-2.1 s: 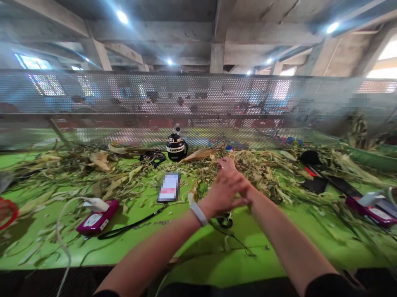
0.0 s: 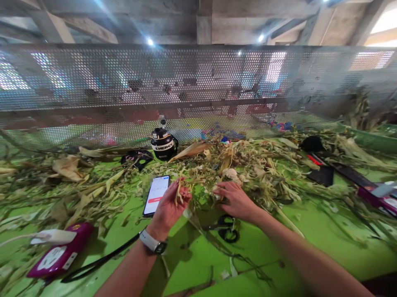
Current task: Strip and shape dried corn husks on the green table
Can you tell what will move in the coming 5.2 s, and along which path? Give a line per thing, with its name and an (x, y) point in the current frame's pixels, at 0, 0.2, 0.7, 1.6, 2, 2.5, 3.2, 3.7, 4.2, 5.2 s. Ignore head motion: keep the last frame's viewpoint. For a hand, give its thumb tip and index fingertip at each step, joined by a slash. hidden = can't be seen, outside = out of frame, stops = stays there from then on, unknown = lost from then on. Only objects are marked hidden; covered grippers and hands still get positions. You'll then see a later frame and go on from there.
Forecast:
narrow corn husk strip: (180, 191) (166, 194) (172, 189) (193, 200) hidden hidden hidden hidden hidden hidden
pale corn husk strip: hidden hidden hidden hidden hidden hidden (237, 180) (242, 182) (228, 184) (214, 188)
left hand: (180, 184)/(180, 181) (170, 183)/(168, 189) (171, 183)/(173, 182) (192, 192)/(194, 192) (206, 202)/(209, 202) (211, 196)/(210, 185) (229, 186)/(235, 180) (211, 169)/(213, 170) (230, 183)/(227, 179) (216, 186)/(214, 192)
right hand: (218, 203)/(215, 194) (230, 189)/(226, 190) (242, 172)/(240, 172) (231, 183)/(232, 186) (233, 191)/(226, 186) (243, 175)/(239, 172) (250, 173)/(239, 172) (246, 176)/(239, 180) (229, 187)/(225, 181) (232, 174)/(226, 179)

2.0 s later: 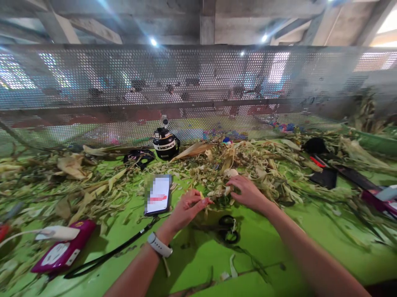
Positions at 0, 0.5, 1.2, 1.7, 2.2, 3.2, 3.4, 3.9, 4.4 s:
pale corn husk strip: hidden hidden (238, 181) (243, 183) (228, 185) (214, 188) (215, 188) (224, 191) (226, 188)
left hand: (206, 203)/(209, 203) (212, 196)/(210, 185) (230, 187)/(236, 181) (212, 170)/(213, 170) (231, 184)/(228, 180) (216, 187)/(214, 193) (219, 192)/(220, 196) (223, 199)/(220, 206) (220, 196)/(216, 204)
right hand: (234, 192)/(227, 186) (243, 176)/(240, 173) (251, 175)/(239, 173) (247, 177)/(240, 181) (230, 188)/(226, 182) (233, 175)/(227, 180) (221, 193)/(212, 197) (231, 184)/(228, 182) (238, 175)/(238, 172)

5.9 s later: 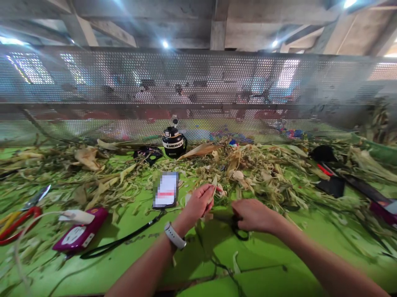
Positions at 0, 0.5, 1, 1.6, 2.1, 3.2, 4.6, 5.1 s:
black scissors: (237, 224) (242, 224) (259, 209) (242, 199) (246, 197) (241, 187) (234, 188) (233, 189)
pale corn husk strip: (214, 186) (211, 185) (210, 183) (220, 191) (221, 190) (207, 183) (225, 201) (227, 207)
left hand: (217, 187)/(221, 193) (213, 184)/(218, 190) (212, 183)/(217, 189) (222, 196)/(218, 208) (221, 195)/(223, 204) (202, 178)/(205, 186) (227, 199)/(220, 193) (229, 202)/(226, 196)
right hand: (242, 223)/(237, 218) (251, 229)/(248, 220) (257, 212)/(257, 209) (245, 208)/(246, 208) (242, 204)/(249, 204) (238, 191)/(239, 192) (232, 196)/(237, 175) (231, 201)/(235, 179)

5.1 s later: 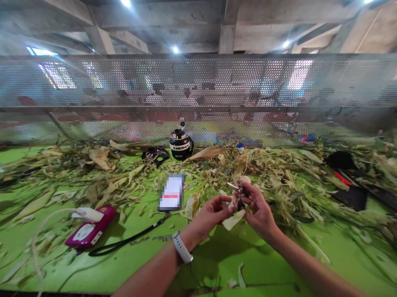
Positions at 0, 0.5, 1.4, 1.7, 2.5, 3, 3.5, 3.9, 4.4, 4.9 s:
black scissors: (239, 196) (242, 196) (251, 206) (250, 204) (252, 198) (252, 198) (252, 201) (251, 204) (251, 204) hidden
pale corn husk strip: (233, 214) (222, 198) (228, 194) (225, 195) (226, 197) (226, 203) (231, 206) (230, 206) hidden hidden
wide cream corn husk: hidden hidden hidden hidden hidden hidden hidden hidden (241, 189) (226, 202)
left hand: (235, 209)/(232, 202) (222, 193)/(223, 204) (226, 201)/(230, 206) (226, 201)/(228, 207) (228, 200)/(229, 206) (225, 196)/(227, 195) (235, 210)/(232, 220) (234, 206)/(230, 215) (223, 200)/(232, 201) (232, 202)/(234, 208)
right hand: (237, 208)/(241, 185) (241, 206)/(238, 190) (248, 214)/(240, 204) (247, 214)/(240, 205) (246, 203)/(242, 193) (254, 204)/(251, 196) (233, 207)/(234, 212) (257, 184)/(256, 171) (258, 182)/(261, 192) (231, 205)/(234, 202)

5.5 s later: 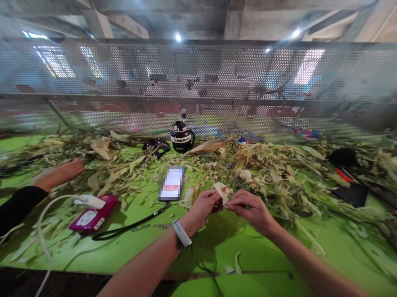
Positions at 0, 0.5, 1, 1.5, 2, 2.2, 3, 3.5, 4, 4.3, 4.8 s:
wide cream corn husk: (221, 192) (224, 191) (233, 195) (232, 202) (229, 196) (226, 194) (228, 195) (227, 194) (220, 191) (222, 193) (238, 206)
left hand: (224, 191)/(221, 203) (229, 196)/(228, 199) (233, 203)/(231, 199) (235, 209)/(231, 206) (237, 216)/(236, 213) (234, 211)/(231, 208) (232, 208)/(229, 201) (232, 206)/(230, 201) (229, 194)/(227, 200) (231, 196)/(231, 199) (240, 208)/(237, 204)
right hand: (229, 208)/(227, 208) (229, 200)/(231, 202) (232, 199)/(231, 187) (231, 203)/(228, 197) (235, 196)/(234, 186) (233, 203)/(229, 197) (231, 202)/(231, 195) (231, 200)/(230, 191) (228, 201)/(229, 199) (229, 200)/(230, 202) (238, 200)/(235, 191)

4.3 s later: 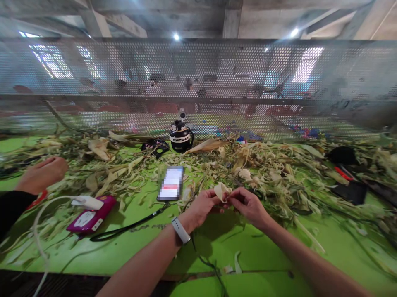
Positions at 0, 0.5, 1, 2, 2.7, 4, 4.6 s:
wide cream corn husk: (221, 192) (238, 205) (247, 259) (243, 264) (208, 185) (221, 229) (224, 241)
left hand: (230, 196)/(231, 198) (240, 207)/(237, 203) (253, 252)/(258, 254) (255, 264)/(252, 264) (218, 183)/(217, 182) (234, 240)/(231, 237) (232, 254)/(232, 249)
right hand: (229, 200)/(230, 201) (238, 199)/(234, 191) (225, 195)/(224, 195) (228, 179)/(224, 170) (220, 192)/(219, 184) (240, 163)/(236, 157) (229, 190)/(223, 192)

